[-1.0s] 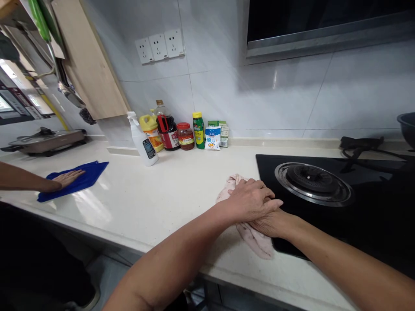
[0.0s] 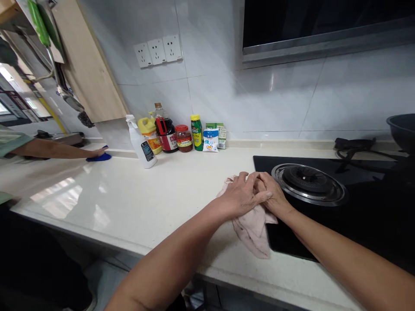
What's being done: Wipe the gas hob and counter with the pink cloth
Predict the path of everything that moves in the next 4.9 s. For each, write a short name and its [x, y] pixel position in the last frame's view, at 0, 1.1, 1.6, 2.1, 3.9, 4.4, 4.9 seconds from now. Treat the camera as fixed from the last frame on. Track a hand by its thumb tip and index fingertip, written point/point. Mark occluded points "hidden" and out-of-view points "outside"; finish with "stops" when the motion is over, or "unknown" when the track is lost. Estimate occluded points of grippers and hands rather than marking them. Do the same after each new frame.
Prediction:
pink cloth: [250, 219] [248, 203] [219, 183] [199, 170] [245, 249] [226, 204] [215, 178]
left hand: [271, 194]/[261, 176] [256, 198]/[252, 180] unknown
right hand: [256, 179]/[251, 181] [257, 175]/[250, 177] [251, 179]/[245, 180] [246, 181]/[242, 182] [249, 188]/[244, 194] [248, 189]/[244, 194] [246, 186]/[241, 188]

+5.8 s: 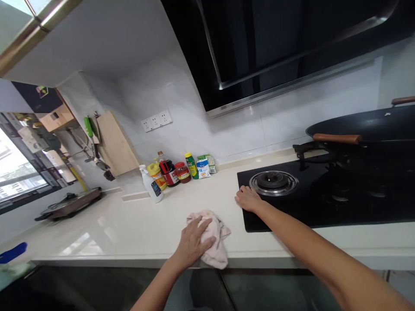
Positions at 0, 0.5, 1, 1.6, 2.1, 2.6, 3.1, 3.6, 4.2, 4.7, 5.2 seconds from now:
pink cloth: [209, 237] [180, 248] [241, 253] [246, 251] [168, 251] [204, 250] [270, 246] [268, 241] [258, 249] [240, 255] [363, 254]
left hand: [209, 239]/[209, 221] [180, 251]/[179, 235] [256, 275]/[244, 242] [247, 270]/[246, 248] [158, 269]/[164, 243] [198, 267]/[198, 241] [275, 275]/[267, 235] [284, 275]/[277, 237] [224, 231]/[224, 224] [222, 232]/[223, 229] [226, 234]/[226, 229]
right hand: [236, 197]/[237, 197] [294, 236]/[289, 219] [311, 252]/[302, 236] [311, 254]/[302, 237] [309, 252]/[301, 236] [309, 252]/[301, 236] [311, 251]/[302, 236] [277, 258]/[273, 237] [244, 270]/[242, 230] [238, 276]/[229, 244] [360, 249]/[355, 229]

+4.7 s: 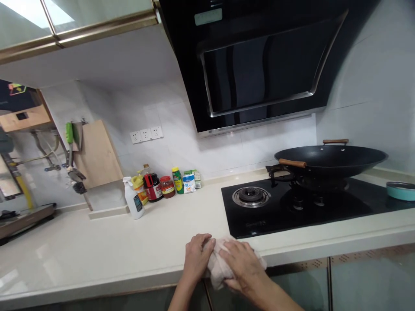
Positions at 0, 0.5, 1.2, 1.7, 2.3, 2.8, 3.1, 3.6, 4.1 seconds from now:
pink cloth: [227, 262] [315, 248] [226, 258] [240, 222] [226, 256] [226, 225] [223, 208] [227, 195] [228, 197]
left hand: [212, 240]/[212, 238] [215, 242]/[215, 239] [212, 237]/[211, 230] [215, 244]/[213, 236] [208, 205]/[209, 203] unknown
right hand: [226, 283]/[218, 252] [313, 244]/[309, 230] [213, 233]/[214, 233] [233, 205]/[236, 204] [209, 250]/[205, 235] [210, 209]/[210, 207] [214, 199]/[216, 200] [223, 187]/[225, 185] [219, 194]/[219, 192]

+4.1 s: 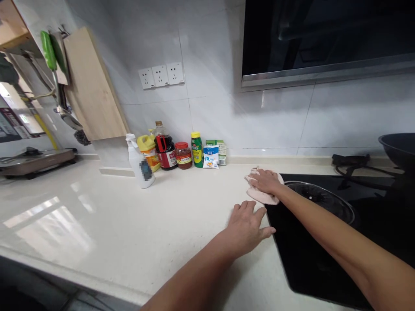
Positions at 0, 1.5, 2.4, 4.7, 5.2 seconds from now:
pink cloth: [263, 187] [300, 254] [270, 184] hidden hidden
left hand: [276, 231]/[265, 212] [261, 213]/[260, 216] [265, 221]/[258, 221] [264, 226]/[263, 220] [264, 227]/[264, 221]
right hand: [251, 180]/[249, 176] [277, 240]/[262, 226] [257, 176]/[258, 173] unknown

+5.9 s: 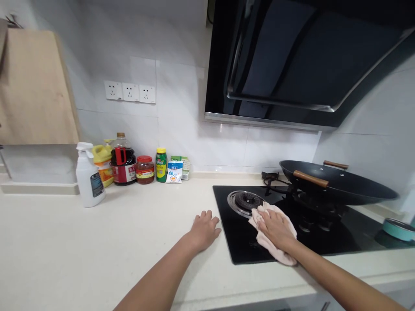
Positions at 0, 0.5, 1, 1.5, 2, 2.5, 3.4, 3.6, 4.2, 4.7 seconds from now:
pink cloth: [274, 231] [260, 235] [245, 231] [224, 207] [218, 200] [226, 238] [206, 216] [209, 200] [230, 193] [225, 200]
left hand: [219, 228]/[218, 226] [219, 228]/[218, 225] [220, 228]/[219, 223] [217, 220]/[216, 213] [216, 213]/[214, 206] [216, 211]/[215, 210] [211, 210]/[211, 207] [213, 214]/[212, 212] [215, 219]/[210, 220] [215, 219]/[211, 222]
right hand: [261, 220]/[258, 212] [244, 225]/[242, 214] [228, 223]/[223, 213] [213, 204]/[210, 200] [206, 200]/[205, 196] [207, 234]/[205, 222] [193, 220]/[188, 210] [198, 200]/[198, 195] [221, 187]/[226, 188] [217, 197]/[220, 193]

